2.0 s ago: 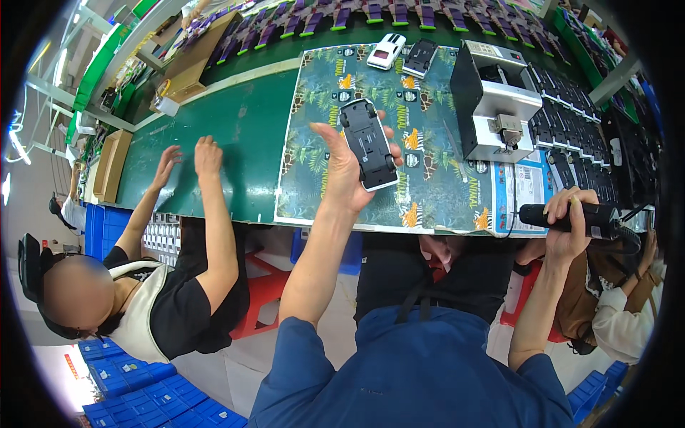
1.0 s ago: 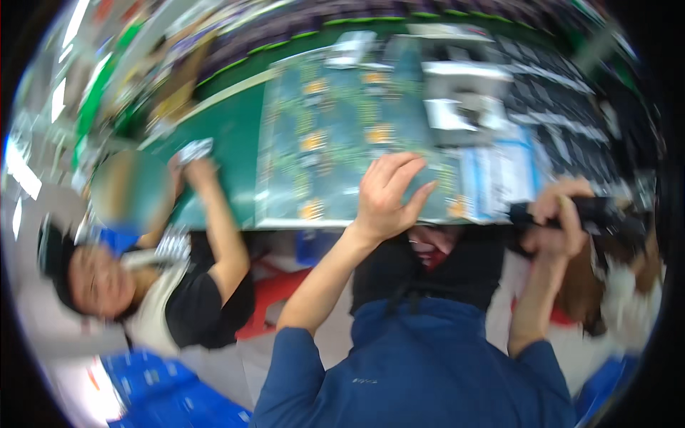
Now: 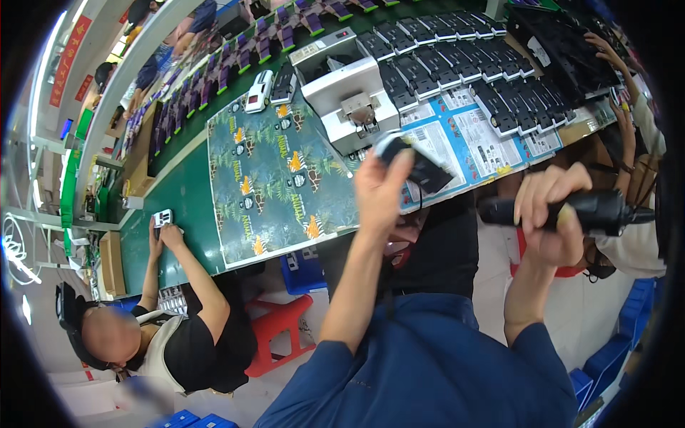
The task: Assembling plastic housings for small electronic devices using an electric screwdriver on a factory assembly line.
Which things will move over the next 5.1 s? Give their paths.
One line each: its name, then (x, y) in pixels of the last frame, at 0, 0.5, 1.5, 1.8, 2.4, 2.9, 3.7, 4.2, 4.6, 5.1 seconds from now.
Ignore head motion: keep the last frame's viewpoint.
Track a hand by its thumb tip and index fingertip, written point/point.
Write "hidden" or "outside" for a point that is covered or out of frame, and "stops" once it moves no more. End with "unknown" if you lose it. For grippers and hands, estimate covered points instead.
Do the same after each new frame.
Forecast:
black electric screwdriver: (557, 212) (374, 80) (358, 143) (349, 146) (370, 187) (353, 181) (355, 169) (372, 84) (374, 129) (373, 175)
white toy car with black base: (413, 164) (347, 200) (348, 206) (349, 205) (352, 202) (356, 206) (347, 206) (337, 204) (337, 198) (338, 198)
left hand: (407, 154)/(402, 137) (341, 179)/(346, 179) (359, 186)/(356, 178) (360, 185)/(358, 176) (365, 192)/(357, 182) (368, 195)/(364, 187) (360, 187)/(357, 179) (346, 209)/(331, 175) (346, 200)/(330, 172) (348, 197)/(338, 171)
right hand: (562, 215)/(558, 193) (330, 75)/(341, 77) (323, 139)/(334, 134) (310, 150)/(318, 144) (345, 228)/(357, 191) (325, 244)/(345, 199) (326, 197)/(334, 166) (317, 90)/(334, 97) (358, 111)/(354, 120) (323, 206)/(342, 194)

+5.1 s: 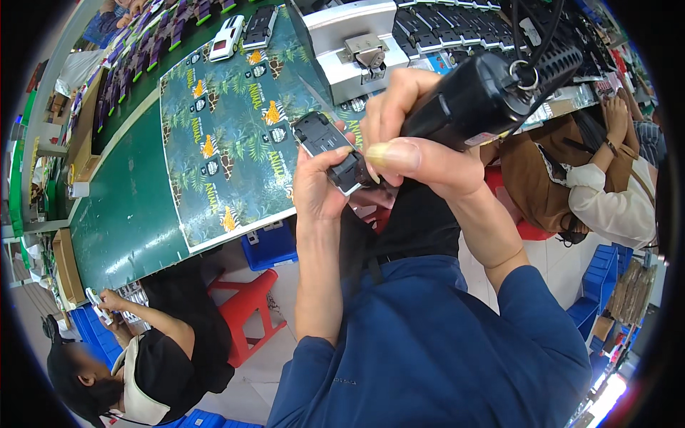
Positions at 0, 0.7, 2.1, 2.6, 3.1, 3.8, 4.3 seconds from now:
black electric screwdriver: (449, 112) (447, 124) (552, 172) hidden hidden (432, 10) (432, 39)
white toy car with black base: (331, 153) (328, 152) hidden (92, 296) stops
white toy car with black base: hidden hidden hidden (444, 99) (355, 130) (349, 144) (350, 146)
left hand: (345, 150)/(329, 122) (332, 139)/(332, 123) (478, 83)/(455, 69) (450, 99)/(428, 94) (343, 106)/(334, 93) (361, 129)/(354, 121) (360, 129)/(354, 120)
right hand: (378, 147)/(394, 134) (382, 165)/(393, 140) (594, 178)/(573, 154) unknown

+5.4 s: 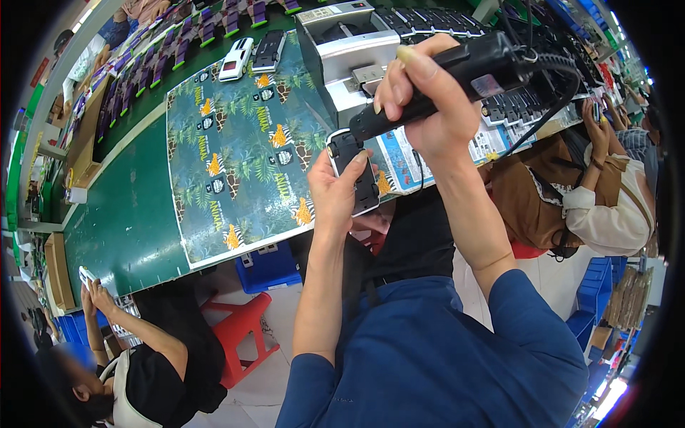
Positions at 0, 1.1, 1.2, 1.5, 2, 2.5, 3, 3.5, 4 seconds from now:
black electric screwdriver: (439, 88) (441, 109) (443, 106) (479, 58) (420, 53) (452, 140) (444, 144) (470, 162) (499, 145)
white toy car with black base: (352, 171) (356, 173) (356, 172) (343, 178) (341, 174) (340, 172) (338, 172) (292, 137) (133, 214)
left hand: (365, 155)/(360, 146) (362, 160)/(358, 149) (360, 160)/(356, 149) (351, 179)/(334, 146) (344, 176)/(327, 144) (342, 173)/(328, 141) (342, 172)/(335, 144) (340, 138)/(314, 118) (202, 207)/(168, 177)
right hand: (413, 64)/(405, 65) (397, 107)/(408, 105) (406, 102)/(413, 102) (459, 19)/(455, 34) (382, 30)/(387, 44) (395, 159)/(402, 154) (386, 179)/(398, 164) (469, 176)/(450, 148) (497, 125)/(496, 125)

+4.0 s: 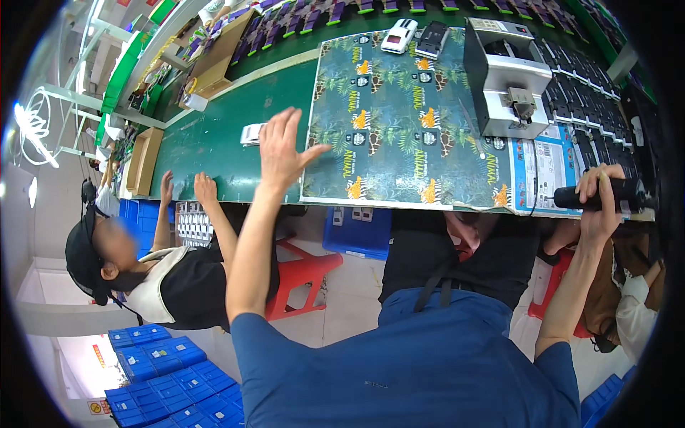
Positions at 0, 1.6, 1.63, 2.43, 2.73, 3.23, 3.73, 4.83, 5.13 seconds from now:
black electric screwdriver: (597, 196) (609, 182) (610, 171) (564, 70) (582, 98) (566, 119) (543, 126) (579, 96) (569, 104)
white toy car with black base: (258, 134) (171, 195) stops
white toy car with black base: hidden (493, 156) (491, 157) (524, 149) (518, 157) (521, 156) (472, 157) (493, 148) (489, 151)
left hand: (330, 152)/(306, 114) (487, 151)/(483, 147) (482, 149)/(478, 147) (482, 154)/(483, 150) (482, 153)/(484, 148) (484, 157)/(487, 150) (491, 162)/(491, 153) (472, 174)/(461, 133) (468, 167)/(458, 132)
right hand: (600, 178)/(600, 177) (617, 165)/(614, 167) (615, 151)/(615, 156) (526, 50)/(535, 59) (558, 69)/(558, 87) (527, 100)/(535, 107) (540, 115)/(539, 118) (557, 70)/(552, 69) (564, 70)/(554, 72)

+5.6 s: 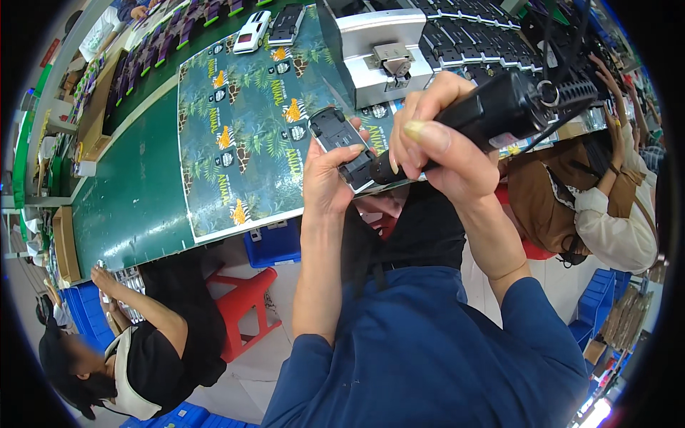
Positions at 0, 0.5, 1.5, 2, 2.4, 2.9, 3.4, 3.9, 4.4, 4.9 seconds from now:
black electric screwdriver: (462, 126) (452, 133) (502, 146) (509, 138) (575, 199) (575, 188) (555, 13) (482, 48) (457, 15) (451, 27)
white toy car with black base: (345, 149) (345, 149) (217, 153) (96, 282) stops
white toy car with black base: hidden hidden hidden hidden (480, 94) (423, 135) (346, 167) (342, 164) (347, 162) (347, 173)
left hand: (357, 149)/(340, 119) (353, 139)/(342, 120) (244, 174)/(212, 131) (380, 155)/(370, 136) (488, 91)/(456, 77) (405, 106)/(425, 108) (339, 145)/(344, 137) (347, 145)/(343, 138) (352, 145)/(349, 136) (346, 154)/(342, 141)
right hand: (417, 132)/(422, 129) (404, 163)/(411, 143) (521, 131)/(509, 125) (501, 152)/(471, 121) (561, 232)/(544, 200) (569, 203)/(551, 181) unknown

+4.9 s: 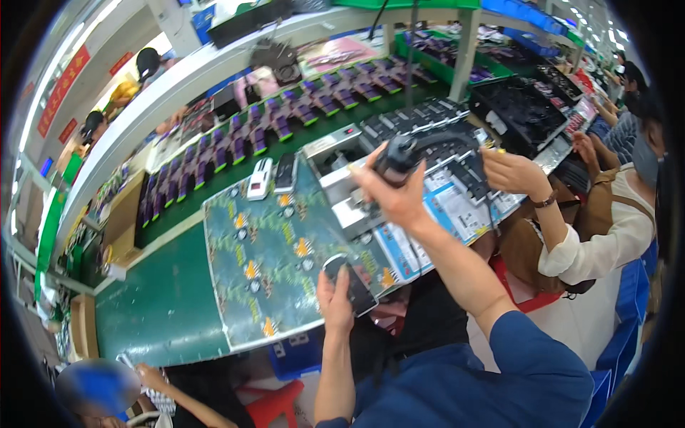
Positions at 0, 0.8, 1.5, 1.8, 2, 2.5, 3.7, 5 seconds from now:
black electric screwdriver: (393, 168) (397, 241) (385, 242) (397, 248) (416, 216) (395, 163) (416, 260) (453, 241)
white toy car with black base: (349, 285) (342, 284) (336, 282) (343, 283) (341, 279) (348, 279) (347, 278) (151, 316)
left hand: (346, 270)/(342, 261) (355, 266)/(352, 256) (359, 264)/(356, 259) (361, 263)/(357, 258) (338, 261)/(339, 251) (360, 280)/(340, 248) (356, 271)/(346, 250) (269, 300)/(238, 288)
right hand: (353, 172)/(365, 176) (379, 233)/(380, 223) (352, 249)/(369, 238) (361, 257)/(377, 245) (418, 202)/(408, 201) (355, 165)/(364, 167) (373, 293)/(387, 278) (451, 232)/(448, 230)

